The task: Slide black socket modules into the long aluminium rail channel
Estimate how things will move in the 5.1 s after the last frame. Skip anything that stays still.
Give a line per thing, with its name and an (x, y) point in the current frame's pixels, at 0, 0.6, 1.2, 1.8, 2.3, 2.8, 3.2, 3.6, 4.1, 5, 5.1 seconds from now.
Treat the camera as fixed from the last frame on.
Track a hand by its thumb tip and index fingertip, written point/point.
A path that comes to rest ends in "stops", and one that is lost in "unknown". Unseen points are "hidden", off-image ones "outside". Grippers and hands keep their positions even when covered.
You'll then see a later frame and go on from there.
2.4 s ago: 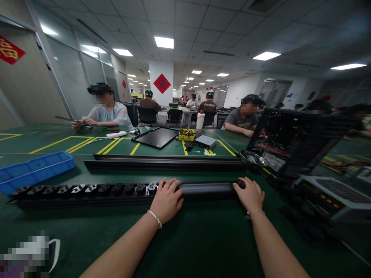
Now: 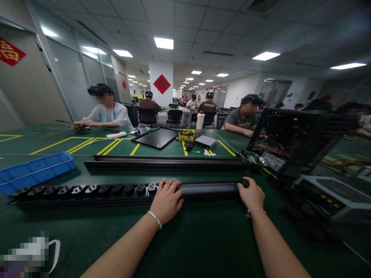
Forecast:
black socket module: (245, 183) (246, 183) (248, 183) (249, 184) (250, 184) (250, 184) (251, 184) (251, 184) (252, 184) stops
right hand: (240, 183)/(243, 179) (241, 183)/(244, 179) (241, 183)/(247, 179) (242, 183)/(248, 179) (242, 183)/(248, 179) (243, 183)/(248, 179) (244, 183)/(249, 180) (244, 183)/(248, 180) (245, 183)/(250, 179) stops

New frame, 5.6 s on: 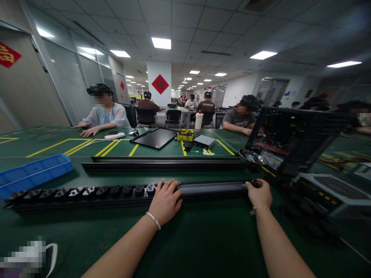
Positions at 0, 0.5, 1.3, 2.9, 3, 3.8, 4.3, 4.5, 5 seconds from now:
black socket module: (256, 184) (259, 184) (262, 185) hidden (280, 187) hidden hidden hidden hidden
left hand: (181, 199)/(183, 194) (181, 200)/(183, 194) (181, 200)/(183, 195) (181, 200)/(183, 195) (181, 200)/(183, 194) (173, 191)/(176, 183) (167, 190)/(169, 187) (168, 190)/(169, 190) (169, 190)/(172, 190)
right hand: (247, 182)/(256, 181) (250, 182)/(261, 183) (252, 182)/(263, 184) unknown

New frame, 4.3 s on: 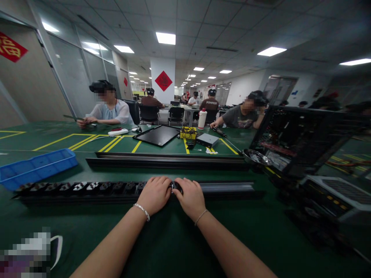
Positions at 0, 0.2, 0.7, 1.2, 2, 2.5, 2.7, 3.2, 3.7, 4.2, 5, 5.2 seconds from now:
right hand: (174, 189)/(174, 181) (175, 189)/(174, 182) (176, 189)/(175, 181) (177, 189)/(178, 182) (178, 189)/(179, 183) (179, 189)/(180, 182) (179, 189)/(180, 181) stops

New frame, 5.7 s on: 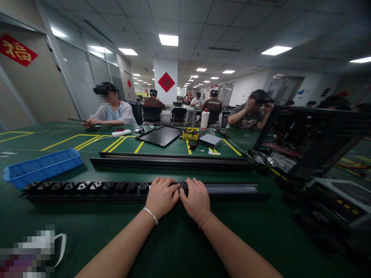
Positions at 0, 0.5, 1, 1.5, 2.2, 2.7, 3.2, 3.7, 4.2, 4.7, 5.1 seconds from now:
left hand: (178, 189)/(181, 186) (179, 190)/(181, 186) (179, 190)/(182, 186) (178, 190)/(182, 186) (178, 190)/(181, 186) (179, 190)/(182, 186) (178, 190)/(182, 186) (179, 190)/(180, 190) (178, 190)/(178, 195) stops

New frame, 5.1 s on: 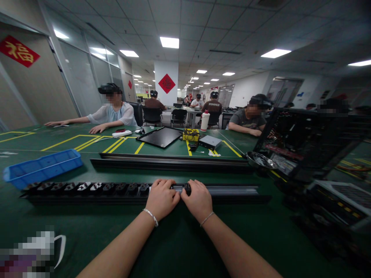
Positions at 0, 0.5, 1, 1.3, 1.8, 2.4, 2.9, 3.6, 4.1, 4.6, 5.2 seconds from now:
right hand: (186, 189)/(187, 183) (186, 189)/(188, 183) (187, 189)/(187, 184) (187, 189)/(188, 185) (189, 189)/(189, 186) (188, 188)/(190, 186) (189, 188)/(190, 184) (190, 188)/(192, 181) (191, 188)/(195, 184) stops

